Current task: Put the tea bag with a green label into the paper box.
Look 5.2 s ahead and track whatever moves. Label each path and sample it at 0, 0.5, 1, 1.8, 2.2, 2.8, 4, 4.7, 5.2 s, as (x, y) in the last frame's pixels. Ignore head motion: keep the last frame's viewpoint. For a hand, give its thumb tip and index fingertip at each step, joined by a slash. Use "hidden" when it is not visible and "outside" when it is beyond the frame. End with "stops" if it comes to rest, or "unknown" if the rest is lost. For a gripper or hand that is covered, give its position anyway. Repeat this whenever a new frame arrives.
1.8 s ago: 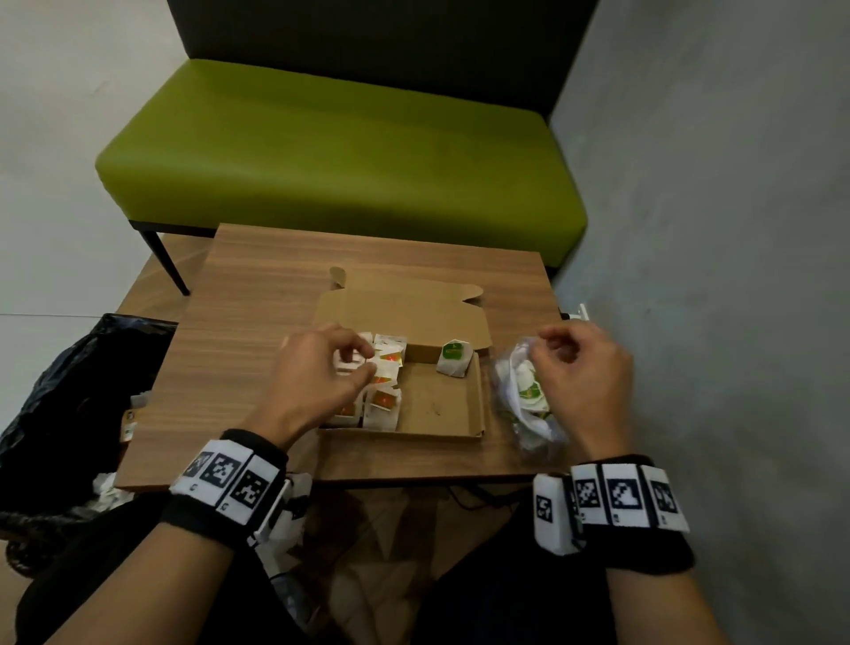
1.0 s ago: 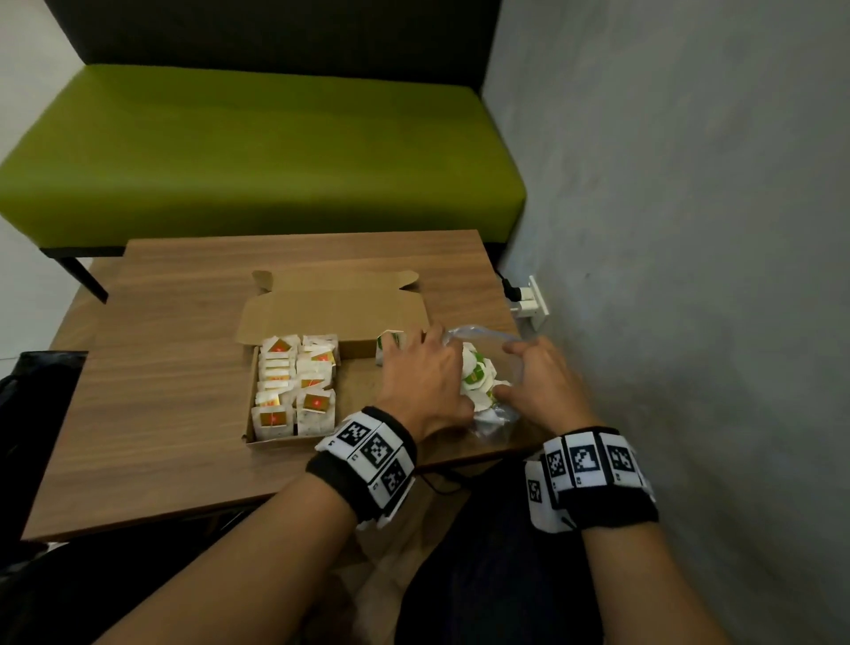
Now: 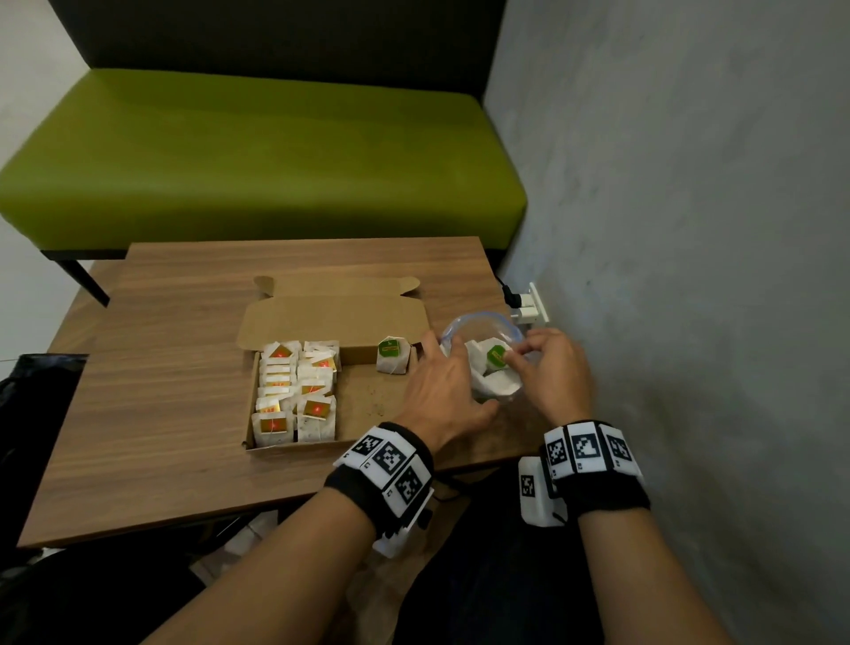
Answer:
tea bag with green label: (491, 356) (511, 333) (479, 340) (439, 332) (422, 324) (388, 356) stops
tea bag with green label: hidden hidden hidden (440, 360) (459, 325) (455, 385) (446, 360) (359, 346) (318, 345)
left hand: (500, 404)/(463, 340) (493, 392)/(479, 338) (473, 333)/(472, 321) (433, 335)/(425, 323) (416, 329)/(404, 331) (383, 354)/(380, 349) (417, 325)/(415, 319) (353, 353)/(357, 353) (318, 343)/(310, 354)
right hand: (504, 355)/(509, 356) (527, 326)/(528, 330) (487, 326)/(483, 316) (452, 341)/(451, 332) (470, 329)/(471, 326) (458, 380)/(460, 382) (457, 364)/(455, 359) (332, 452)/(331, 409) (340, 467)/(342, 460)

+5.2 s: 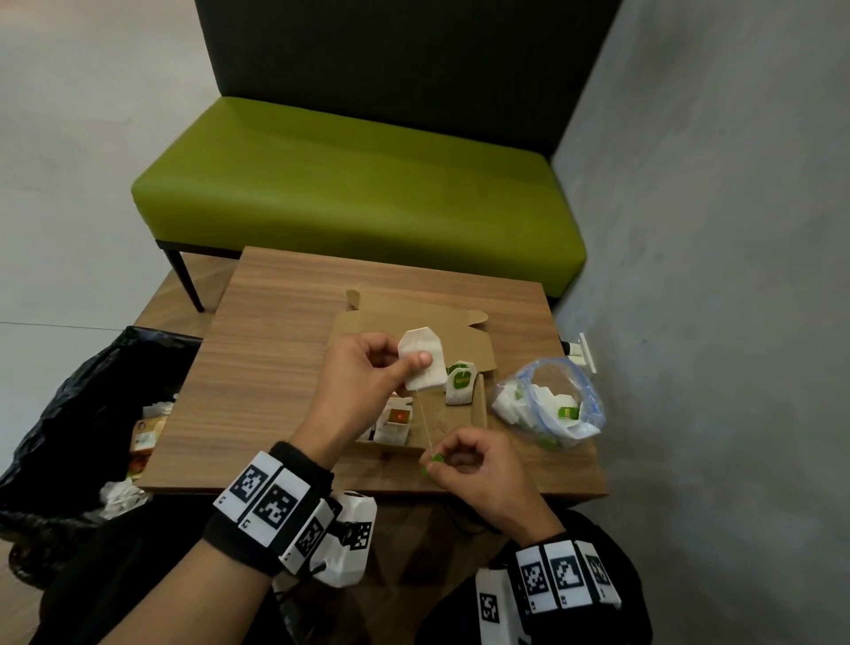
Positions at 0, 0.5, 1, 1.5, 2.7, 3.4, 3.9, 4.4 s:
clear plastic zip bag: (551, 403) (551, 403) (551, 403) (551, 403) (551, 403) (551, 403) (551, 403) (530, 393)
tea bag with green label: (422, 358) (434, 360) (435, 416) (437, 436) (446, 425) (456, 387) stops
left hand: (428, 355)/(416, 364) (438, 357)/(427, 367) (437, 403)/(433, 415) (441, 418)/(437, 436) (443, 412)/(453, 407) (442, 453)/(437, 419) (436, 458)/(436, 433) (467, 443)/(469, 421)
right hand: (423, 468)/(426, 461) (404, 480)/(418, 465) (450, 414)/(444, 394) (445, 404)/(446, 387) (456, 404)/(456, 390) (464, 376)/(461, 371) (463, 371)/(460, 365) (549, 361)/(550, 356)

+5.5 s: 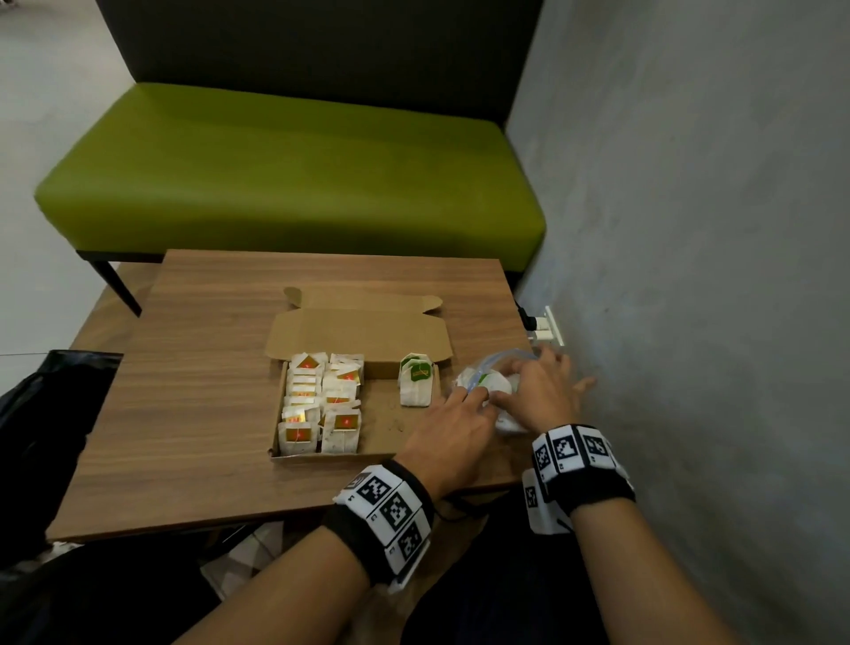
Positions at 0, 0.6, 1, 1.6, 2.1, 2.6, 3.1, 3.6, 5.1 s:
tea bag with green label: hidden (518, 365) (485, 359) (409, 378) (438, 355) (427, 387) (402, 385) (374, 349) (382, 378)
tea bag with green label: hidden hidden (474, 368) (389, 366) (359, 367) (361, 340) (386, 374) (351, 327) (343, 368)
left hand: (485, 433)/(496, 395) (494, 410)/(506, 384) (479, 384)/(461, 337) (396, 383)/(389, 366) (348, 370)/(339, 357) (370, 364)/(376, 340) (399, 395)/(400, 392) (359, 357)/(366, 354) (370, 382)/(378, 379)
right hand: (486, 395)/(498, 372) (522, 361)/(527, 356) (488, 356)/(488, 356) (404, 380)/(402, 356) (437, 355)/(452, 338) (427, 373)/(414, 368) (397, 391)/(396, 332) (359, 432)/(370, 386) (398, 353)/(393, 351)

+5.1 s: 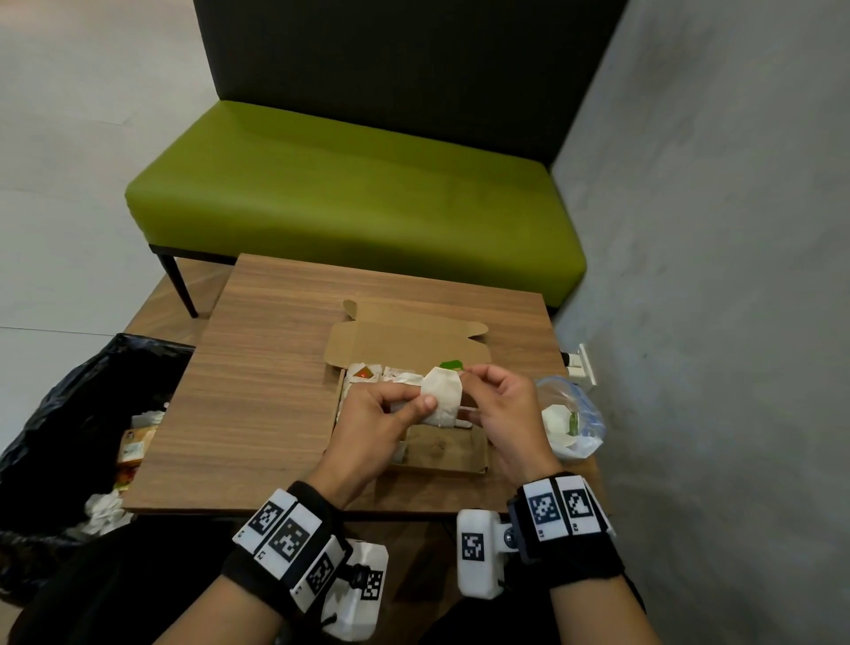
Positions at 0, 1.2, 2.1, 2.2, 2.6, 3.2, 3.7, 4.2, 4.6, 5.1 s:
tea bag with green label: (441, 396) (449, 405) (457, 416) (458, 416) (457, 411) hidden hidden (459, 397) stops
tea bag with green label: (408, 383) (412, 401) (395, 387) (395, 391) (403, 392) (439, 409) (450, 411) (459, 414) (460, 431) (444, 411)
left hand: (432, 398)/(439, 397) (440, 414)/(443, 418) (400, 393)/(418, 384) (401, 394)/(418, 373) (413, 401)/(397, 345) (447, 417)/(440, 365) (444, 407)/(447, 406) (425, 405)/(422, 386) (426, 411)/(428, 398) (435, 400)/(441, 395)
right hand: (456, 374)/(452, 372) (450, 399)/(446, 394) (462, 413)/(461, 408) (464, 408)/(462, 406) (470, 397)/(467, 389) (441, 401)/(437, 387) (455, 397)/(448, 388) (469, 396)/(464, 392) (461, 414)/(459, 413) (450, 397)/(450, 385)

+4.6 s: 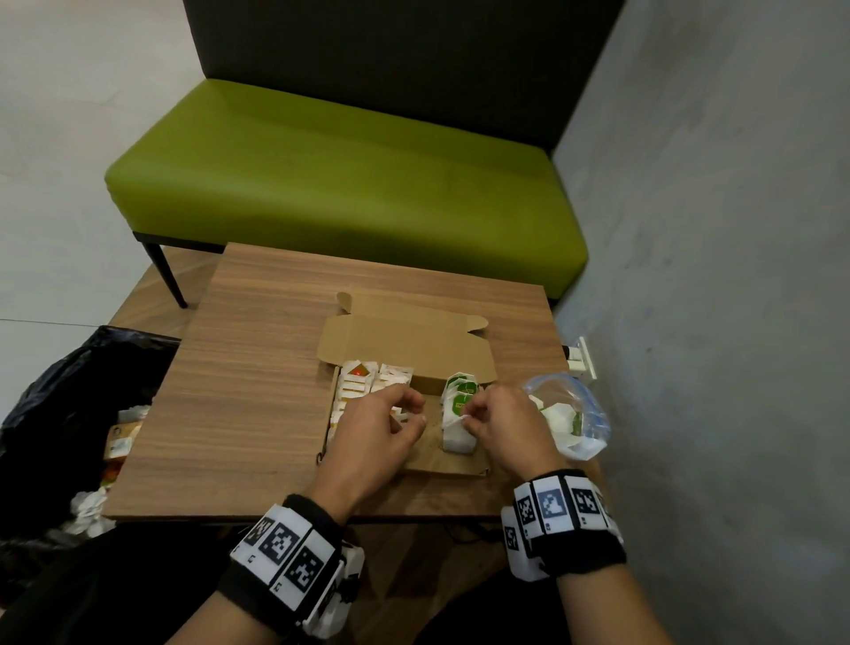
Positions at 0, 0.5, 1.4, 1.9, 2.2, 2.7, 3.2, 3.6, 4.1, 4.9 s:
tea bag with green label: (460, 431) (444, 412) (447, 413) (450, 415) (451, 421) (460, 425) (457, 418) (454, 421) (456, 419) (464, 414)
left hand: (425, 412)/(427, 398) (435, 401)/(440, 396) (436, 392)/(444, 395) (445, 393)/(450, 395) (451, 402)/(454, 402) (433, 431)/(433, 416) (440, 432)/(440, 425) (439, 438)/(440, 434) (441, 447)/(444, 438) (543, 446)/(560, 414)
right hand: (461, 414)/(459, 412) (451, 398)/(450, 386) (456, 394)/(454, 382) (454, 396)/(451, 392) (455, 405)/(451, 397) (468, 420)/(464, 414) (475, 397)/(467, 398) (464, 406)/(460, 405) (460, 428)/(448, 412) (583, 454)/(565, 433)

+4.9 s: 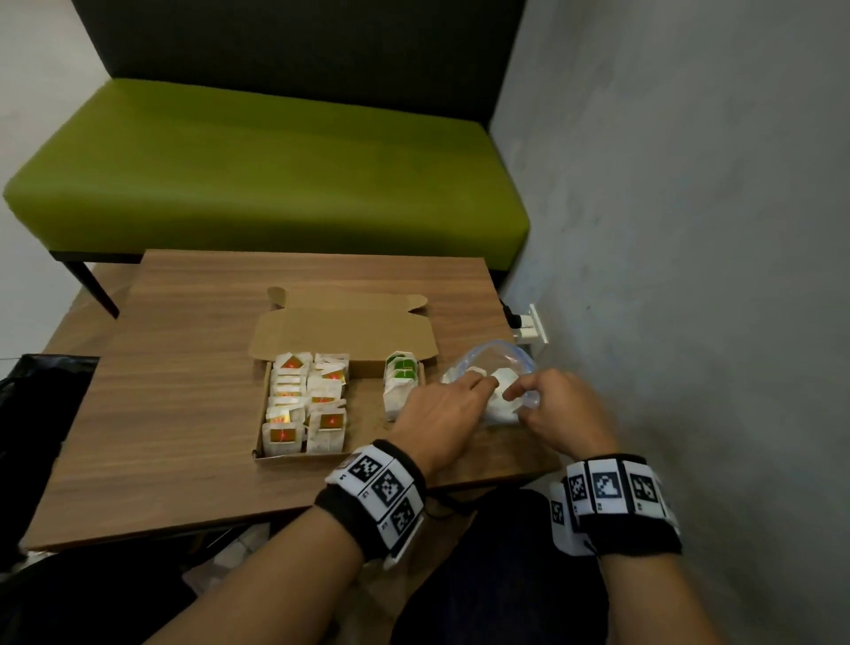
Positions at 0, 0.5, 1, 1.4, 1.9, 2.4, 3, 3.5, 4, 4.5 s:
clear plastic zip bag: (493, 382) (497, 393) (480, 405) stops
tea bag with green label: (505, 386) (495, 393) (491, 376) (448, 366) (395, 343) (363, 442) (339, 386) (347, 374) (351, 371) (330, 357)
left hand: (479, 411)/(493, 378) (477, 427)/(481, 421) (483, 378)/(480, 359) (440, 361)/(445, 361) (379, 338)/(384, 342) (364, 417)/(354, 437) (333, 376)/(326, 400) (335, 359)/(336, 379) (336, 358)/(333, 383) (315, 344)/(318, 365)
right hand: (520, 413)/(503, 395) (499, 409)/(498, 401) (495, 373)/(494, 368) (463, 385)/(452, 345) (389, 421)/(378, 432) (421, 297)/(346, 328) (349, 418)/(296, 446) (375, 411)/(381, 360) (336, 438)/(329, 437) (323, 460)/(318, 466)

